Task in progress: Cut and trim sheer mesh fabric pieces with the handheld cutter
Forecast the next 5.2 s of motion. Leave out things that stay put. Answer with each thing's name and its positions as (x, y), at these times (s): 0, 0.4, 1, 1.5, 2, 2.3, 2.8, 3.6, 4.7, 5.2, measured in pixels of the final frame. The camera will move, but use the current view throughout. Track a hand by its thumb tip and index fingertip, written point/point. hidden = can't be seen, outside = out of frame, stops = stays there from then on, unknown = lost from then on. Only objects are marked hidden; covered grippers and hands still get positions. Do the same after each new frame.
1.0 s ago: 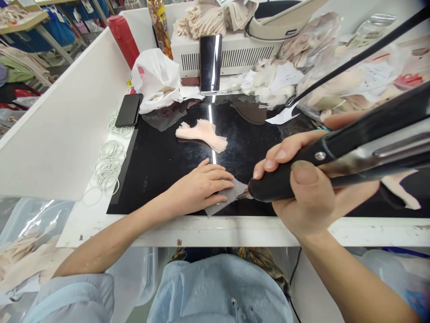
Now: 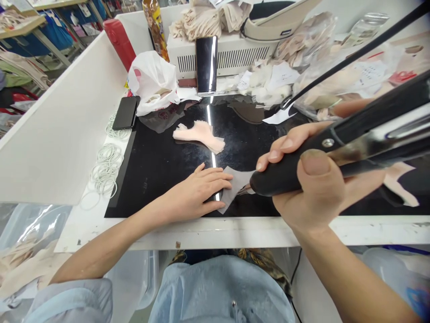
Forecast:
black handheld electric cutter: (353, 144) (351, 135) (353, 142) (355, 145) (349, 161) (348, 166) (409, 125) outside outside outside
left hand: (224, 205)/(235, 192) (227, 210)/(242, 192) (226, 209)/(243, 191) (226, 210)/(241, 191) (227, 210)/(241, 192) (227, 210)/(241, 192) (231, 213)/(243, 192) (231, 214)/(242, 196) unknown
right hand: (292, 155)/(344, 112) (280, 159)/(320, 119) (282, 165)/(345, 121) (286, 165)/(333, 120) (291, 185)/(335, 131) (278, 187)/(320, 140) (327, 136)/(388, 104) (338, 132)/(403, 111) (352, 129)/(419, 112) (367, 125)/outside

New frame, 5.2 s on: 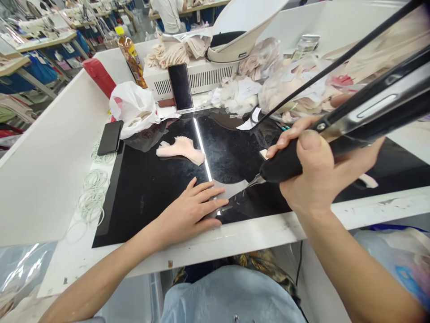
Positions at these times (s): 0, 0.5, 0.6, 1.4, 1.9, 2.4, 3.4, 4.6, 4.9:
black handheld electric cutter: (353, 121) (350, 117) (350, 115) (337, 82) stops
sheer mesh fabric piece: (226, 190) (226, 191) (222, 195) (215, 195) (198, 190) (186, 177) (181, 150) hidden hidden
left hand: (220, 223)/(230, 203) (218, 214)/(225, 199) (213, 198)/(218, 186) (206, 187)/(206, 190) (195, 177)/(196, 175) (186, 173)/(184, 157) (178, 144)/(181, 133) (279, 197)/(279, 188) (278, 200)/(281, 186)
right hand: (294, 136)/(337, 120) (280, 138)/(324, 115) (280, 139)/(323, 115) (325, 128)/(375, 101) (205, 175)/(200, 169) (200, 171)/(199, 174) (186, 151)/(185, 149) (294, 188)/(286, 190) (298, 185)/(291, 191)

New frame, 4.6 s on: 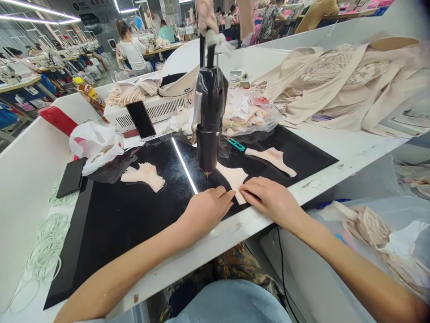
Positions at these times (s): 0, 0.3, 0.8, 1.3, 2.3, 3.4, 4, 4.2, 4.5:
sheer mesh fabric piece: (233, 178) (235, 178) (235, 161) (251, 158) (195, 207) (173, 230) (166, 216) (170, 213) (179, 208)
left hand: (232, 203)/(233, 195) (232, 205)/(234, 192) (233, 205)/(235, 194) (230, 201)/(234, 192) (188, 196)/(187, 200) (174, 201)/(172, 205) (167, 195)/(168, 198) (166, 201)/(168, 199) (174, 206)/(178, 205)
right hand: (242, 192)/(239, 195) (244, 189)/(242, 195) (243, 151)/(244, 155) (279, 132)/(268, 141) (216, 202)/(216, 195) (195, 225)/(186, 220) (195, 208)/(194, 211) (196, 208)/(196, 210) (210, 200)/(208, 198)

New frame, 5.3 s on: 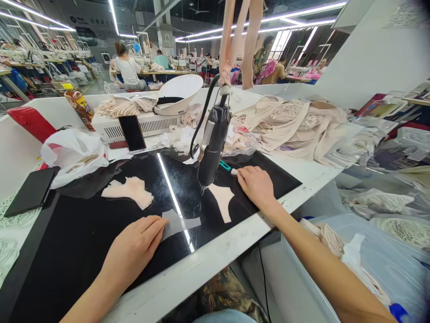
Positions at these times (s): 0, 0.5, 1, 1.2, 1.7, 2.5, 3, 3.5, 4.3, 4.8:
sheer mesh fabric piece: hidden hidden hidden hidden (243, 170) (264, 181) (164, 246) (173, 243) (173, 238) (176, 237)
left hand: (162, 229)/(167, 223) (162, 229)/(167, 223) (163, 230)/(167, 223) (162, 230)/(167, 223) (162, 229)/(166, 223) (163, 231)/(169, 224) (173, 248)/(177, 242) (167, 236)/(164, 248) (155, 224)/(148, 243) (156, 223)/(149, 239)
right hand: (237, 179)/(240, 173) (238, 179)/(242, 172) (240, 178)/(243, 171) (240, 178)/(243, 171) (242, 172)/(246, 168) (269, 165)/(265, 165) (173, 242)/(165, 244) (171, 237)/(167, 233) (193, 245)/(193, 242) (198, 236)/(211, 245)

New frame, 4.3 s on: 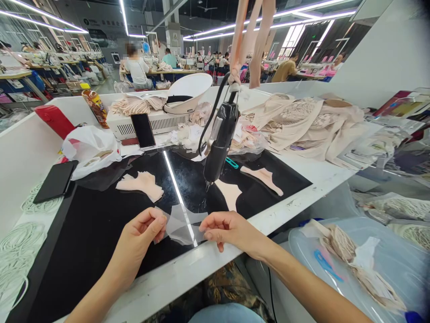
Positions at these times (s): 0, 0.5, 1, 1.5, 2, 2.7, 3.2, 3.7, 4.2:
sheer mesh fabric piece: (181, 229) (184, 228) (181, 228) (186, 217) (188, 215) (184, 242) (192, 235) (189, 240) (179, 249)
left hand: (165, 215)/(159, 232) (167, 214)/(159, 229) (164, 209)/(158, 226) (168, 216)/(165, 218) (165, 216)/(163, 220) (178, 247)/(180, 244) (186, 248)/(187, 229) (183, 230)/(180, 241) (179, 225)/(179, 234)
right hand: (201, 236)/(200, 234) (206, 228)/(217, 238) (203, 231)/(212, 240) (209, 217)/(214, 221) (212, 217)/(216, 217) (189, 254)/(183, 230) (189, 235)/(189, 236) (212, 214)/(211, 203) (189, 236)/(190, 238)

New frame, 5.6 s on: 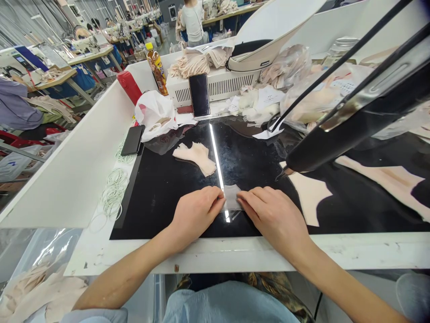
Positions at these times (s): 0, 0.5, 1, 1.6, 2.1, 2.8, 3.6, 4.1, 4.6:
black handheld electric cutter: (366, 112) (366, 112) (366, 112) (366, 112) (366, 112) (366, 112) (366, 112) (352, 88) (316, 110)
sheer mesh fabric piece: (232, 195) (231, 195) (232, 195) (232, 196) (235, 192) (235, 192) (244, 207) stops
sheer mesh fabric piece: (232, 199) (231, 199) (232, 199) (232, 199) (236, 198) (236, 198) (244, 207) stops
left hand: (222, 199)/(219, 201) (221, 200)/(218, 202) (222, 200)/(218, 202) (222, 197)/(219, 199) (235, 207)/(238, 199) (239, 209)/(238, 200) (241, 216)/(239, 206) stops

